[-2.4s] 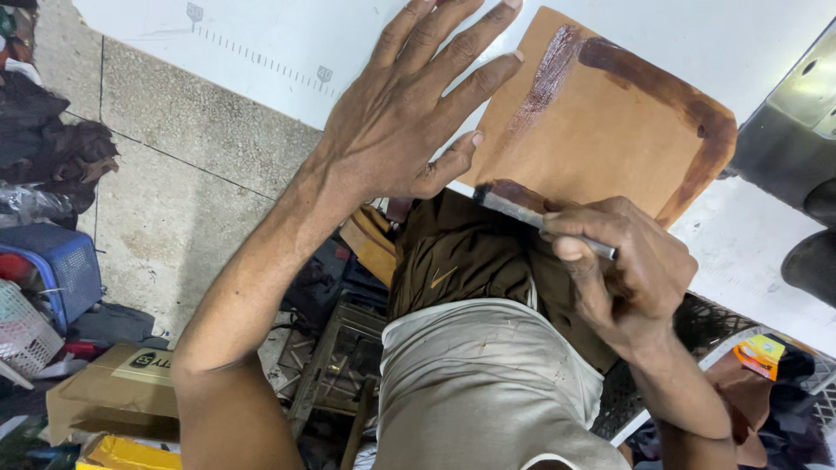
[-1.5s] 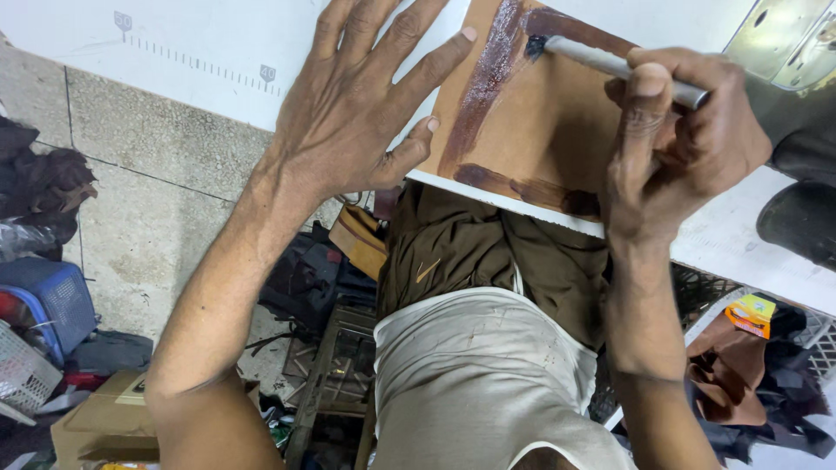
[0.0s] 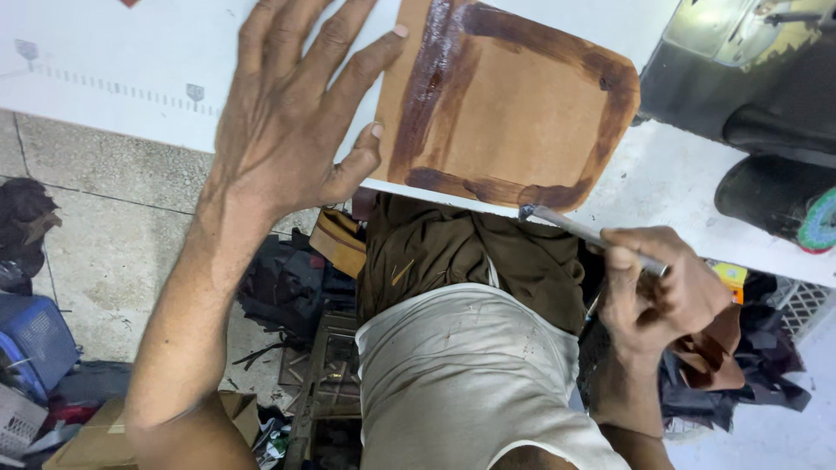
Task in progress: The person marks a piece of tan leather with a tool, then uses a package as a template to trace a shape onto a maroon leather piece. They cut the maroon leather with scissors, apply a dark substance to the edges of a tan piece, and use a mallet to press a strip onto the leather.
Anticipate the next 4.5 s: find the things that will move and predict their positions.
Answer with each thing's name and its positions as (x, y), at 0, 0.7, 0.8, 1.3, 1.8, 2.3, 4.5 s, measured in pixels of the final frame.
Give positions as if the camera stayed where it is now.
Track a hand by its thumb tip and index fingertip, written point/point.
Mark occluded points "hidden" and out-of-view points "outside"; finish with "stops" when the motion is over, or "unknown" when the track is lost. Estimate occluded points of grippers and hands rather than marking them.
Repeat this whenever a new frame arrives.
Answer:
thin silver-handled glue brush: (594, 238) (647, 221) (655, 205) (680, 109) (825, 289) outside hidden
rounded tan leather panel with dark border: (509, 107) (509, 107) (509, 107) (509, 107) (509, 107) (493, 122) hidden
left hand: (372, 126)/(390, 41) (361, 125)/(383, 44) (362, 125)/(383, 45) (362, 123)/(380, 45) (369, 109)/(358, 27) (397, 107)/(367, 44) outside
right hand: (646, 240)/(646, 237) (680, 216)/(675, 224) (677, 200)/(676, 213) (674, 121)/(694, 115) outside/(832, 332) outside unknown

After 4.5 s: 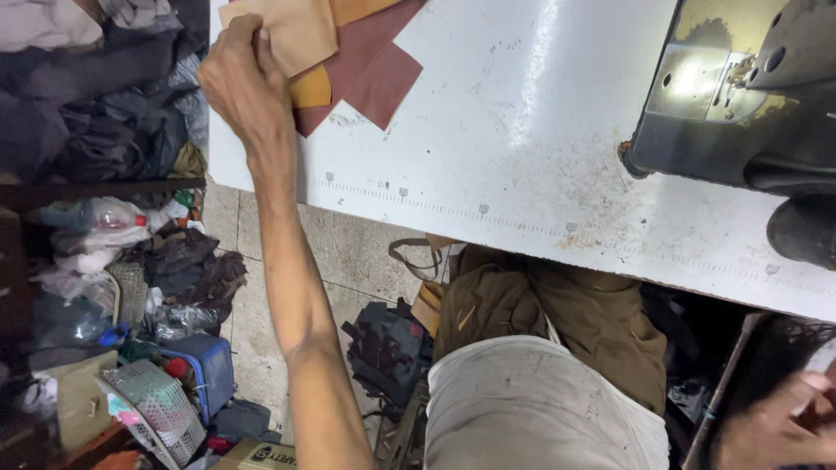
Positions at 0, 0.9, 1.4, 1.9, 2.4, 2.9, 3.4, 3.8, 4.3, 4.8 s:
wide two-panel beige and mustard leather strip: (298, 29) (500, 139) (498, 150) (481, 156) (473, 154) (478, 157) (485, 158) (481, 154) (475, 160) (480, 165)
black pestle-shaped metal mallet: (797, 176) (797, 176) outside (609, 197) (530, 100) (526, 101) (513, 95) (510, 89) (480, 87) (500, 130)
left hand: (264, 29)/(241, 4) (429, 167)/(435, 151) (486, 156)/(490, 131) (469, 167)/(474, 139) (446, 172)/(457, 129) (439, 178)/(480, 137) (447, 179)/(481, 143) (449, 176)/(481, 135) (444, 183)/(481, 149) (437, 210)/(489, 180)

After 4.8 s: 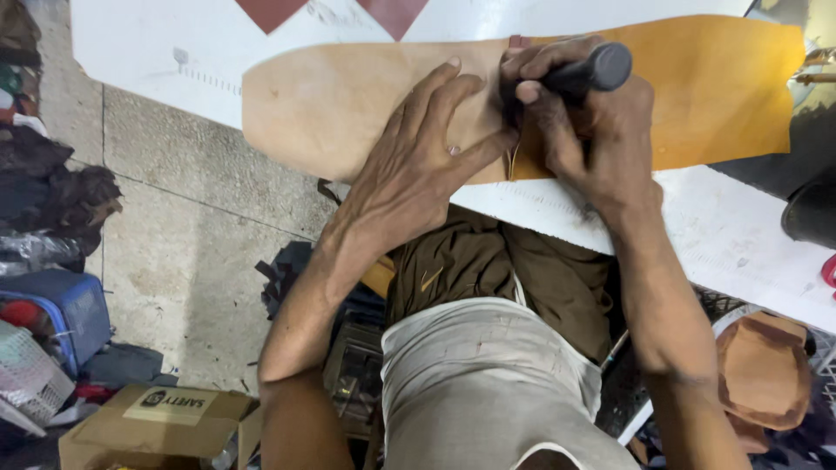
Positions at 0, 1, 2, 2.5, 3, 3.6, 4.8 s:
long three-panel tan and maroon leather strip: (389, 13) (389, 13) (389, 13) (389, 13) outside (593, 70) (501, 122)
black pestle-shaped metal mallet: (564, 78) (603, 216) outside hidden hidden hidden hidden
left hand: (434, 159)/(513, 135) (430, 211)/(507, 185) (441, 171)/(464, 149) unknown
right hand: (537, 95)/(534, 88) (528, 174)/(535, 163) outside outside outside (631, 196)/(664, 176) (696, 234)/(707, 201)

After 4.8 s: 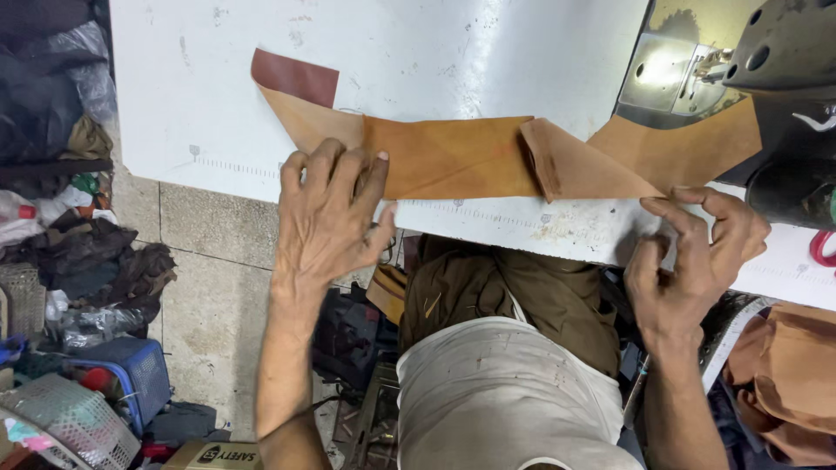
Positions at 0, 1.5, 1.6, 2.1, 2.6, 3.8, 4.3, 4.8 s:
long three-panel tan and maroon leather strip: (451, 159) (411, 147) (411, 147) (413, 149) (408, 152) stops
black pestle-shaped metal mallet: hidden hidden hidden hidden hidden (556, 200) (557, 230) (615, 200)
left hand: (393, 203)/(388, 161) (424, 170)/(487, 139) (426, 170)/(486, 140) (436, 172)/(484, 141) (440, 175)/(483, 133) (428, 210)/(494, 189) (434, 220)/(492, 207) (366, 216)/(382, 220)
right hand: (651, 230)/(649, 199) (499, 138)/(514, 127) (497, 137)/(514, 125) (499, 99)/(522, 103) unknown

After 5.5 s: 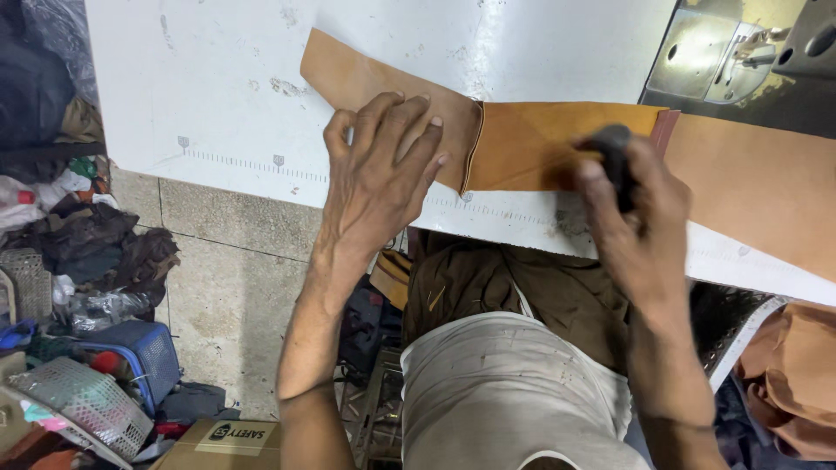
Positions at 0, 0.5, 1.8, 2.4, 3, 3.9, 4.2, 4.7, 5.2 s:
long three-panel tan and maroon leather strip: (555, 146) (535, 142) (523, 143) (505, 147) (518, 143) (514, 140) (520, 141) (539, 145) (538, 144)
black pestle-shaped metal mallet: (611, 163) (505, 103) (479, 62) (447, 125) (443, 98) (467, 132) (462, 138) (426, 181) (464, 246)
left hand: (441, 159)/(435, 125) (399, 158)/(394, 139) (417, 167)/(456, 134) (423, 162)/(453, 134) (395, 195)/(451, 170) (399, 202)/(460, 180) (397, 200)/(462, 185) (403, 205)/(468, 193) (396, 220)/(432, 219)
right hand: (596, 169)/(597, 152) (461, 147)/(496, 99) (457, 80)/(511, 75) (441, 99)/(451, 88) (456, 115)/(456, 116) (460, 138)/(464, 131) (471, 150)/(465, 143) (450, 185)/(450, 175) (459, 210)/(458, 206)

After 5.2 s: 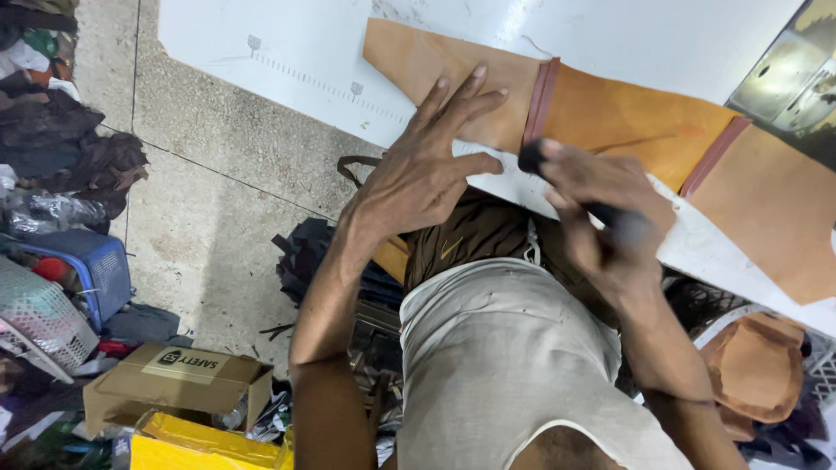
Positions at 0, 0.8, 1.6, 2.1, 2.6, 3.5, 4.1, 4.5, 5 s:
thin silver-handled glue brush: hidden hidden hidden hidden hidden (733, 241) (727, 274) (717, 233) (767, 230)
long three-panel tan and maroon leather strip: (627, 128) (628, 134) (555, 184) (582, 68) (597, 68) (609, 85) (630, 108) (579, 99) (604, 132)
black pestle-shaped metal mallet: (584, 196) (591, 159) outside stops
left hand: (458, 169)/(495, 174) (436, 154)/(476, 142) (486, 149)/(480, 155) (573, 150)/(571, 102) (611, 201)/(658, 174) (628, 195)/(657, 152) (504, 27)/outside outside (407, 110)/(409, 84)
right hand: (548, 169)/(558, 165) (556, 167)/(558, 153) (708, 165)/(770, 129) outside outside (767, 254)/(750, 247) (774, 292)/(753, 286) (775, 239)/(738, 242) (816, 236)/(792, 231)

